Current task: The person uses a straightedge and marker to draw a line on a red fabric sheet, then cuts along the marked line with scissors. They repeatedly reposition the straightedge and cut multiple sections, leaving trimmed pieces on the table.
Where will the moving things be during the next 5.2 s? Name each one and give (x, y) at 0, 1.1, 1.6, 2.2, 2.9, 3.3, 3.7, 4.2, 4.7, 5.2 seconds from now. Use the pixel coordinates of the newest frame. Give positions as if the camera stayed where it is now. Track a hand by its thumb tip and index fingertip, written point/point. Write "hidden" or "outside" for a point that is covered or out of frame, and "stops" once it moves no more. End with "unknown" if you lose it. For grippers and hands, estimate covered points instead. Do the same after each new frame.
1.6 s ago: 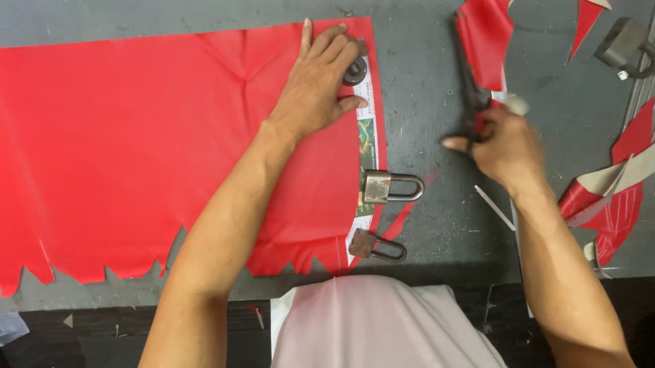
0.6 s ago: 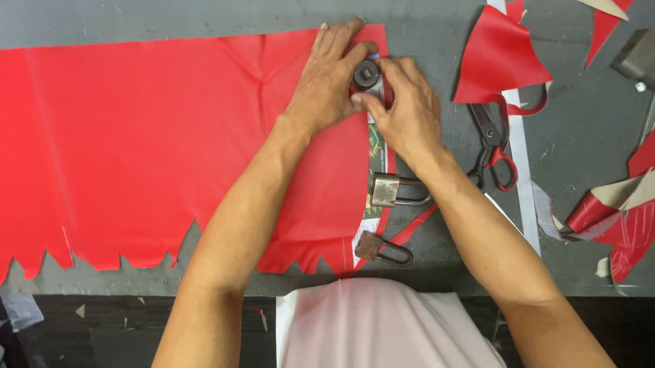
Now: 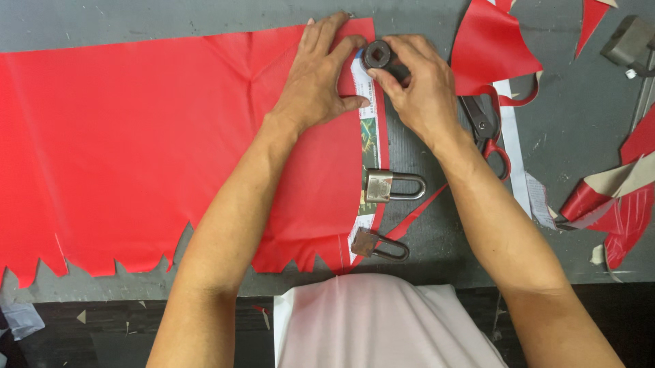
scissors with red and black handles: (484, 133) (484, 133) (516, 134) (497, 146) (344, 289) (333, 279) (333, 280) (335, 274) (343, 272) (348, 269)
dark round metal socket: (380, 56) (421, 84) (421, 84) (421, 84) hidden hidden hidden hidden hidden hidden
left hand: (362, 107)/(363, 42) (363, 263)/(359, 231) (360, 264)/(357, 242) (346, 238)/(356, 226) (346, 246)/(371, 235) (344, 249)/(374, 234) (341, 247)/(372, 233) (338, 250)/(369, 235) stops
right hand: (370, 74)/(384, 36) (437, 213)/(453, 186) (508, 182)/(528, 165) (497, 188)/(517, 148) (326, 345)/(330, 323) (306, 318)/(317, 302) (307, 314)/(319, 305) (309, 309)/(322, 300) (318, 307)/(329, 296) (327, 303)/(338, 293)

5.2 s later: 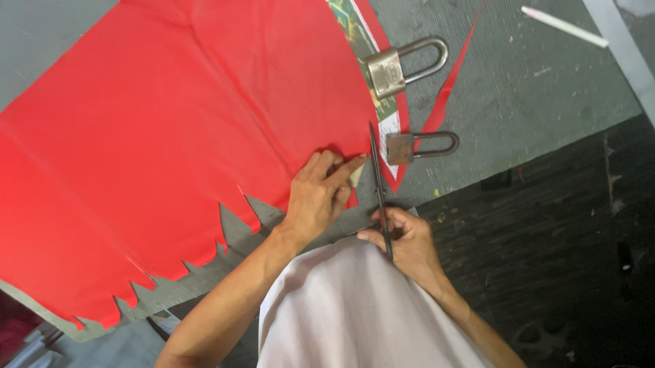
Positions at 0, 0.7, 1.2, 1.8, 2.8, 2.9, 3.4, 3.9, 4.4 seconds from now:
scissors with red and black handles: (380, 192) (390, 179) (392, 167) (395, 151) (390, 124) (389, 124) (383, 108) (376, 94) (370, 75)
left hand: (343, 183)/(362, 155) (351, 182)/(367, 152) (353, 184)/(367, 153) (356, 186)/(368, 154) stops
right hand: (360, 235)/(371, 221) (372, 225)/(382, 210) (378, 216)/(388, 202) (384, 203)/(396, 193) (382, 180)/(389, 169) (382, 179)/(389, 168) (377, 166)/(385, 153) (369, 147)/(379, 138) (367, 131)/(378, 123)

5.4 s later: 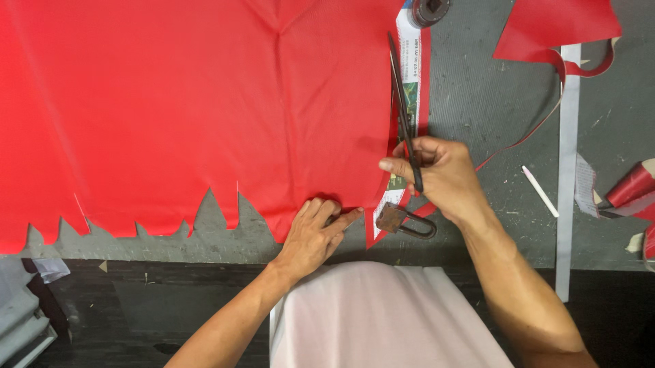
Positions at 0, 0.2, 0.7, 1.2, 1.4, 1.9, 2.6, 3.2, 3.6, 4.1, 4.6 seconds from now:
scissors with red and black handles: (403, 114) (405, 112) (410, 104) (411, 97) (422, 118) (376, 127) (381, 113) (384, 108) (387, 99) (389, 85) (389, 72)
large red fabric sheet: (199, 107) (199, 107) (199, 107) (186, 111) (182, 119) (168, 129) (182, 102) stops
left hand: (339, 230)/(361, 209) (338, 230)/(360, 209) (337, 235)/(359, 210) (331, 226)/(350, 206) (274, 190)/(275, 183) (277, 80)/(281, 53) (396, 6)/outside (399, 2)/outside (395, 5)/outside (388, 2)/outside outside
right hand: (384, 165)/(393, 161) (385, 163)/(395, 160) (392, 154)/(399, 150) (395, 150)/(405, 144) (397, 174)/(403, 164) (346, 166)/(350, 162) (345, 145)/(350, 141) (344, 140)/(349, 141) (345, 129)/(350, 131) (344, 115)/(350, 120) (346, 102)/(351, 104)

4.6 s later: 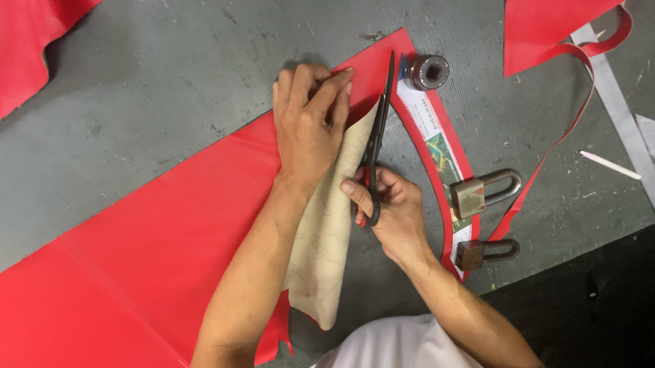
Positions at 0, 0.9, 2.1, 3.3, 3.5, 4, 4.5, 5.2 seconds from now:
scissors with red and black handles: (377, 141) (360, 125) (361, 205) (538, 253) (550, 248) (557, 258) (555, 323) (555, 323)
large red fabric sheet: (194, 254) (194, 254) (154, 293) (187, 324) stops
rusty brown padlock: (483, 254) (483, 254) (483, 254) (483, 254) (483, 254) (483, 254) (439, 284) (446, 286)
left hand: (348, 86)/(350, 72) (346, 86)/(345, 68) (297, 95)/(296, 78) (411, 289)/(398, 272) (416, 286)/(404, 276) (423, 304)/(403, 293) (416, 288)/(419, 280) (430, 292)/(426, 291)
right hand: (346, 185)/(350, 180) (345, 163)/(347, 163) (352, 242)/(361, 223) (511, 254)/(545, 209) (533, 253)/(568, 201) (554, 257)/(585, 208) (450, 314)/(438, 279) (454, 301)/(444, 277)

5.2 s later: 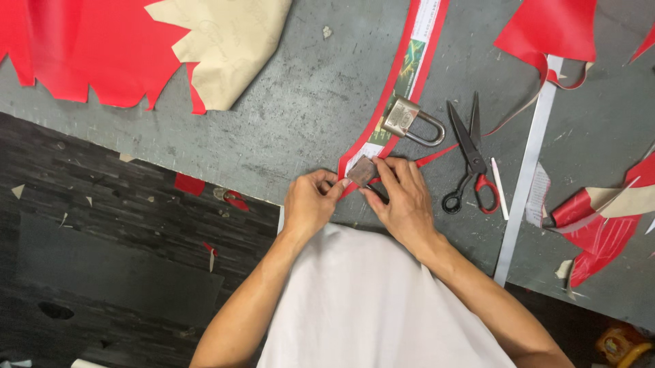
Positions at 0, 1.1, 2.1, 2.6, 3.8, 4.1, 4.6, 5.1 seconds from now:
scissors with red and black handles: (475, 162) (475, 162) (475, 162) (512, 103) (430, 151) (428, 147) (432, 150) (426, 150)
curved printed paper template: (406, 77) (396, 100) (272, 88) stops
curved red fabric strip: (404, 82) (393, 105) (268, 88) stops
dark round metal socket: hidden (453, 5) (374, 103) (373, 98) (366, 95) stops
silver long-shackle padlock: (411, 122) (403, 140) (243, 98) stops
rusty brown padlock: (367, 176) (367, 171) (190, 83) stops
left hand: (346, 182)/(340, 186) (328, 189)/(320, 192) (175, 64)/(156, 42) (389, 99)/(368, 69) (378, 93)/(360, 73) (378, 93)/(360, 72) unknown
right hand: (364, 193)/(376, 158) (396, 120)/(406, 84) (374, 179)/(370, 145) (496, 157)/(513, 134) (433, 199)/(435, 182) (429, 194)/(435, 178) (431, 197)/(437, 180) (423, 195)/(432, 180)

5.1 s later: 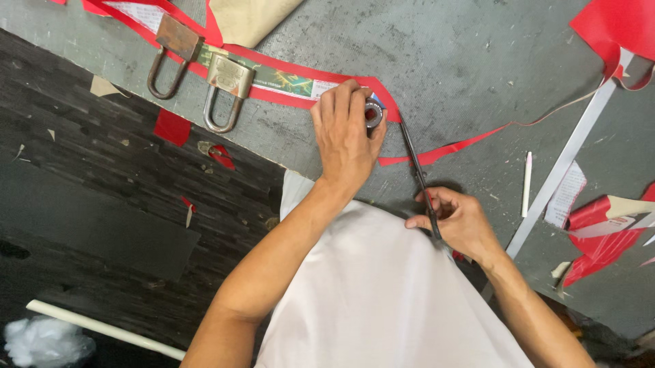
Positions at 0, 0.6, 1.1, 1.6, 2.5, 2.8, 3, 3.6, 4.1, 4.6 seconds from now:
scissors with red and black handles: (420, 176) (491, 161) (485, 160) (445, 173) stops
curved printed paper template: (268, 78) (268, 78) (268, 78) (268, 78) (243, 102) (227, 95) (276, 123) (500, 222) (420, 128) (298, 82)
curved red fabric strip: (263, 78) (263, 78) (263, 78) (263, 78) (241, 105) (225, 97) (274, 125) (531, 232) (405, 194) (376, 154)
dark round metal socket: (372, 114) (372, 115) (363, 111) (350, 112) (410, 64) stops
silver long-shackle padlock: (227, 89) (227, 89) (227, 89) (206, 81) (332, 2) outside stops
rusty brown padlock: (173, 51) (173, 51) (173, 51) (173, 51) (173, 51) (190, 79) (204, 100) (418, 191) stops
left hand: (384, 116)/(368, 91) (386, 117)/(372, 92) (321, 124)/(310, 77) (229, 103)/(197, 52) (351, 29)/outside outside outside (289, 29)/outside (348, 173)/(395, 102) (304, 122)/(320, 119)
right hand: (407, 224)/(419, 207) (458, 198)/(485, 178) (472, 196)/(507, 173) (342, 144)/(368, 95) (305, 122)/(340, 103) (313, 138)/(324, 131) (360, 175)/(368, 169) (599, 291)/(607, 280) (424, 229)/(433, 213) (464, 165)/(474, 153)

